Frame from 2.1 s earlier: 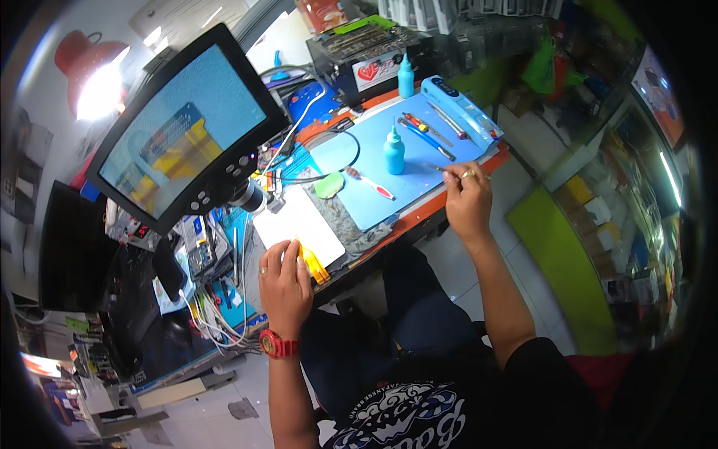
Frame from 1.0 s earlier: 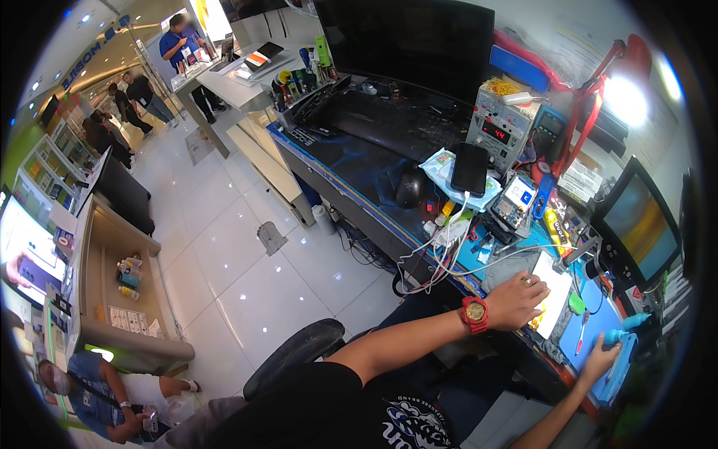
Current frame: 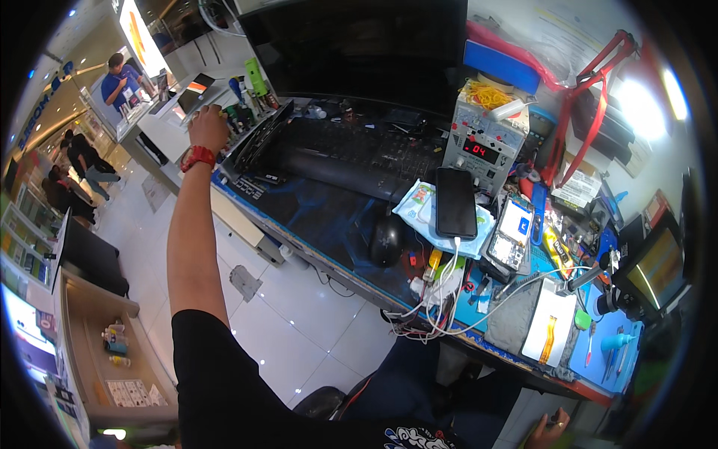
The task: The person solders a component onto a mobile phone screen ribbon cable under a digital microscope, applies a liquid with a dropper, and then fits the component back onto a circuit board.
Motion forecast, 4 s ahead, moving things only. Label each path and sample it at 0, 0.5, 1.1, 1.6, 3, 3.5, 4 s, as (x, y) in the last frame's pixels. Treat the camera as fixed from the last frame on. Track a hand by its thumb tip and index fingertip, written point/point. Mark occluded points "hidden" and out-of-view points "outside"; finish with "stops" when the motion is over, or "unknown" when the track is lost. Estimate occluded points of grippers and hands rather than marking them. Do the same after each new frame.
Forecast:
flux syringe with needle: hidden hidden (514, 368) (588, 364) (567, 328) stops
left hand: (223, 112)/(218, 109) (215, 102)/(211, 104) (502, 372)/(519, 370) (524, 347)/(539, 329) (528, 349)/(536, 336) (529, 350)/(537, 336) unknown
right hand: (547, 415)/(561, 409) (526, 427)/(540, 419) (519, 400)/(536, 388) (580, 359)/(591, 351) (566, 326)/(577, 317) stops

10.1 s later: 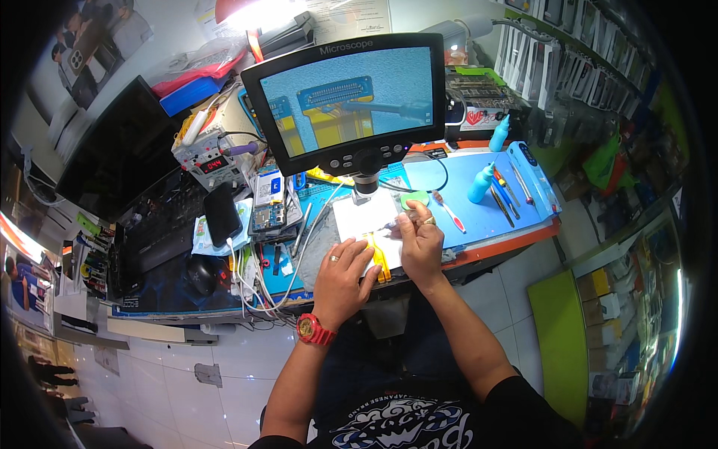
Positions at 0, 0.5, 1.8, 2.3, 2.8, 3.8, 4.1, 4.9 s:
flux syringe with needle: (402, 221) (400, 222) (527, 194) (519, 214) (422, 280) (401, 267) (264, 312) hidden
right hand: (401, 218)/(405, 203) (403, 218)/(406, 203) (523, 191)/(527, 195) (514, 207)/(518, 211) (424, 286)/(420, 279) (406, 274)/(399, 263) (267, 316)/(249, 306) (413, 331)/(409, 307)

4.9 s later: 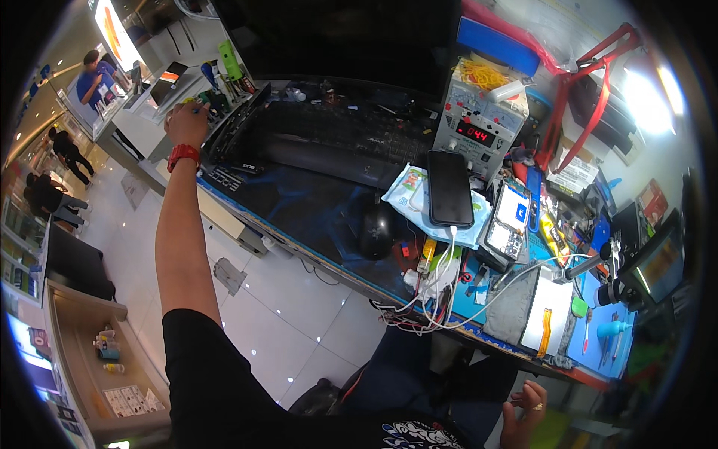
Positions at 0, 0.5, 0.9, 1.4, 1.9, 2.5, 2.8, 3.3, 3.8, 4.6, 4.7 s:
corded soldering iron: hidden hidden (605, 193) (605, 193) (606, 196) (634, 213) (647, 223) (666, 239) hidden hidden (660, 350)
left hand: (206, 104)/(198, 104) (193, 110)/(186, 115) (199, 111)/(186, 119) (194, 111)/(188, 115) (187, 110)/(175, 110) (182, 127)/(171, 123) (187, 124)/(174, 114) (330, 315)/(331, 301) (609, 373)/(623, 357) (580, 335)/(584, 326) (574, 338)/(577, 332)
right hand: (509, 402)/(524, 385) (535, 402)/(555, 385) (604, 332)/(606, 327) (604, 249)/(606, 240) (600, 204)/(604, 199) (634, 219)/(637, 218) (647, 221)/(648, 220) (667, 230)/(661, 225) unknown

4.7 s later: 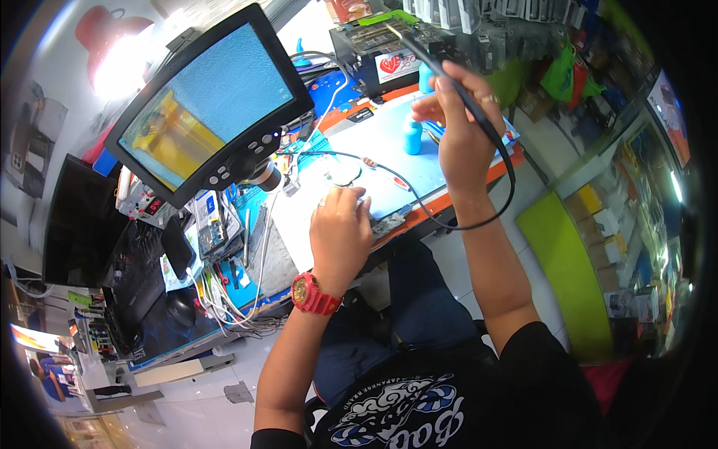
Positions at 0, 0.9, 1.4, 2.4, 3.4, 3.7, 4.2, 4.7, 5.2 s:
white phone screen with yellow ribbon cable: (301, 222) (313, 221) stops
corded soldering iron: (442, 74) (342, 94) hidden hidden (306, 86) (306, 79) (372, 115) (475, 164) (557, 150)
left hand: (364, 202)/(361, 195) (319, 256)/(315, 241) (324, 257)/(320, 240) (322, 259)/(321, 245) (316, 259)/(317, 245) (315, 259)/(315, 244) (317, 255)/(317, 242) stops
right hand: (441, 81)/(440, 67) (314, 99)/(317, 96) (307, 104)/(308, 94) (305, 91)/(308, 93) (298, 93)/(306, 94) (295, 89)/(302, 92) (357, 114)/(360, 108) (468, 171)/(481, 152) (538, 153)/(547, 162)

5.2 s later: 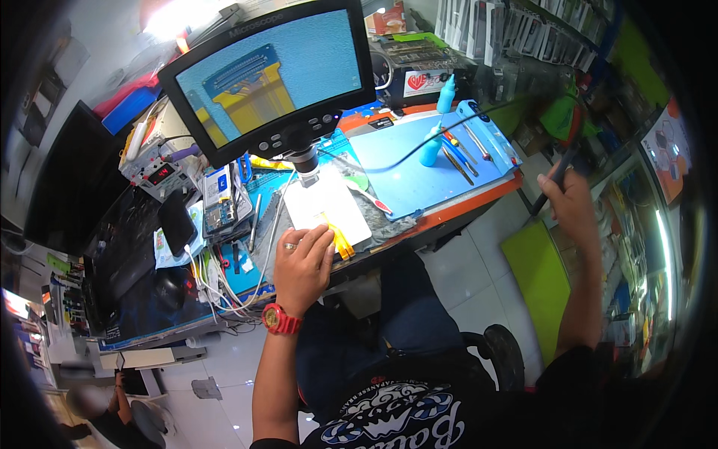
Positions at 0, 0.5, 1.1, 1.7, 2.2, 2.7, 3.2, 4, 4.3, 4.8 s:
corded soldering iron: (560, 175) (419, 196) (378, 167) (383, 201) (381, 198) (380, 194) (388, 195) stops
right hand: (541, 178)/(548, 187) (436, 198)/(421, 187) (374, 186)/(370, 174) (369, 201)/(369, 197) (364, 195)/(359, 189) (360, 196)/(361, 194) (364, 197)/(368, 196) stops

